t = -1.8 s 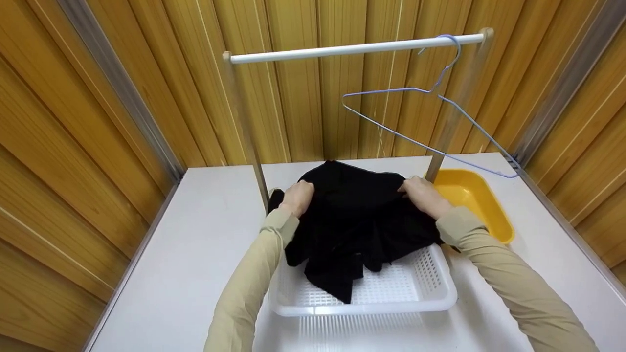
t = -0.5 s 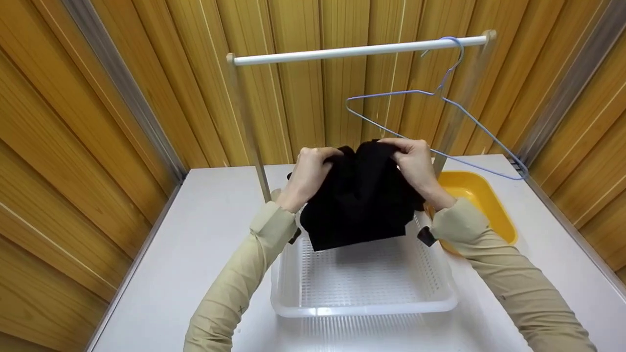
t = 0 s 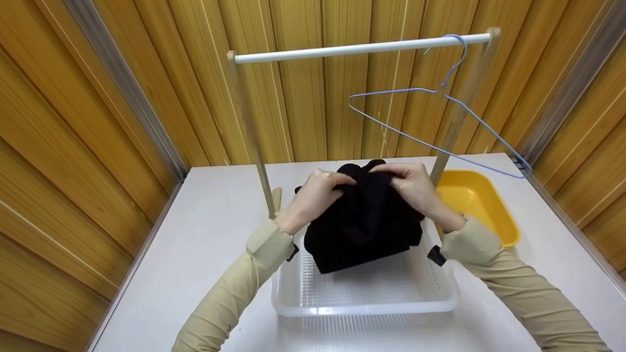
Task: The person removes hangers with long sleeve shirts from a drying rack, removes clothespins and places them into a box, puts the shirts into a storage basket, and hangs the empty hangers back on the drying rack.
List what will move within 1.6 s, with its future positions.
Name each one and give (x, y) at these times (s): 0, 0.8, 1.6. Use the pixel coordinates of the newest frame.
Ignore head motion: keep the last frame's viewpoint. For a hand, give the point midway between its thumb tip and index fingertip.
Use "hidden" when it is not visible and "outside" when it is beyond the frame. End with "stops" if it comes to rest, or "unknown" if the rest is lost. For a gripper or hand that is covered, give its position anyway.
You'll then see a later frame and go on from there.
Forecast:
black long sleeve shirt: (365, 217) (367, 237) (364, 239)
left hand: (354, 188) (352, 238) (345, 265)
right hand: (387, 177) (382, 229) (381, 266)

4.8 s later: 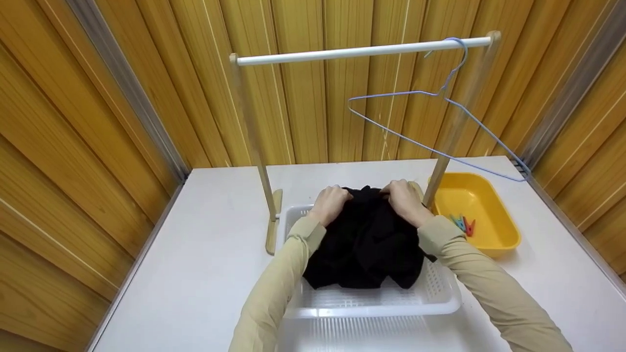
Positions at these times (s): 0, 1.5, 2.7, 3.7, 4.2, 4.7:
black long sleeve shirt: (366, 240) (363, 225) (364, 255) (362, 260) stops
left hand: (354, 201) (352, 181) (349, 229) unknown
right hand: (391, 195) (385, 171) (378, 218) unknown

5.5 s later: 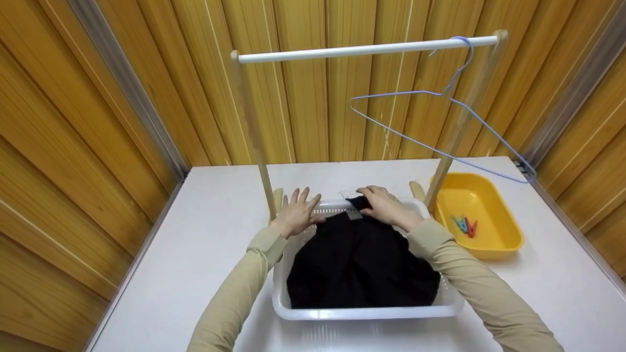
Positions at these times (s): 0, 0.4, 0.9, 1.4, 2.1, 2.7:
right hand: (364, 203) (364, 206) (373, 203) (377, 192) (374, 204) (383, 221)

